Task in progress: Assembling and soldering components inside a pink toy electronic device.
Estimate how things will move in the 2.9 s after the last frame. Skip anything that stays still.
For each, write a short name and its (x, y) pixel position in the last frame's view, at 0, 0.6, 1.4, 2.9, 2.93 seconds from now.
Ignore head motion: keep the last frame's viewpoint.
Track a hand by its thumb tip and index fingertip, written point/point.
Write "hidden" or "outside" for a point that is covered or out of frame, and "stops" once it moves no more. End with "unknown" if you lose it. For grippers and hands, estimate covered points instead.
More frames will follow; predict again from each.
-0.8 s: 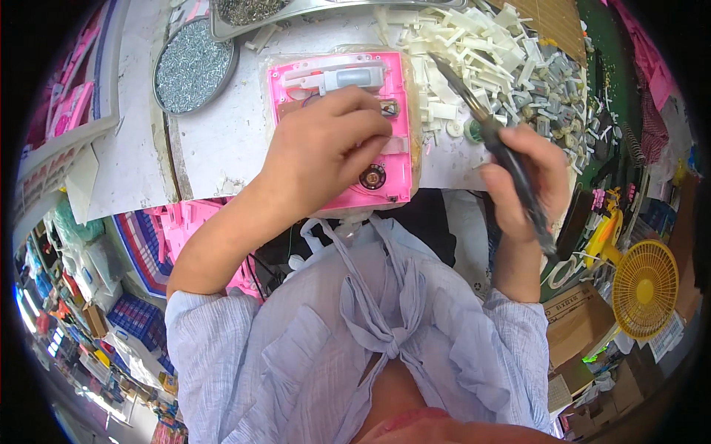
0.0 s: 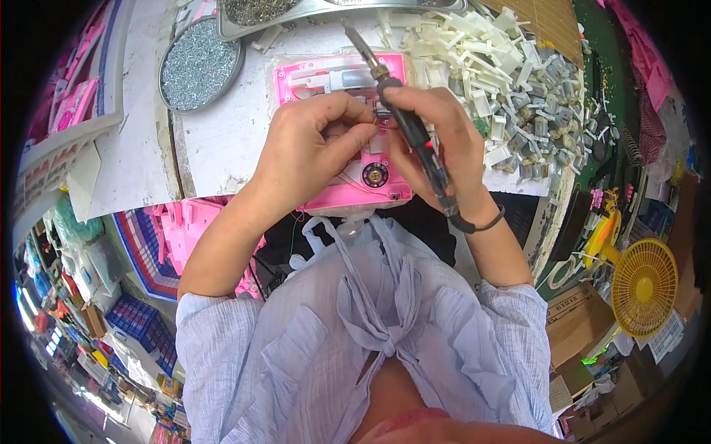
black soldering iron: (407, 120) (474, 216) (478, 211) (477, 203) (479, 200)
left hand: (368, 132)/(365, 125) (361, 163)/(368, 154) (362, 164)/(369, 155) (362, 174)/(371, 162) (362, 174)/(371, 162)
right hand: (390, 134)/(396, 91) (449, 213)/(455, 189) (453, 210)/(460, 187) (449, 199)/(451, 181) (450, 196)/(452, 177)

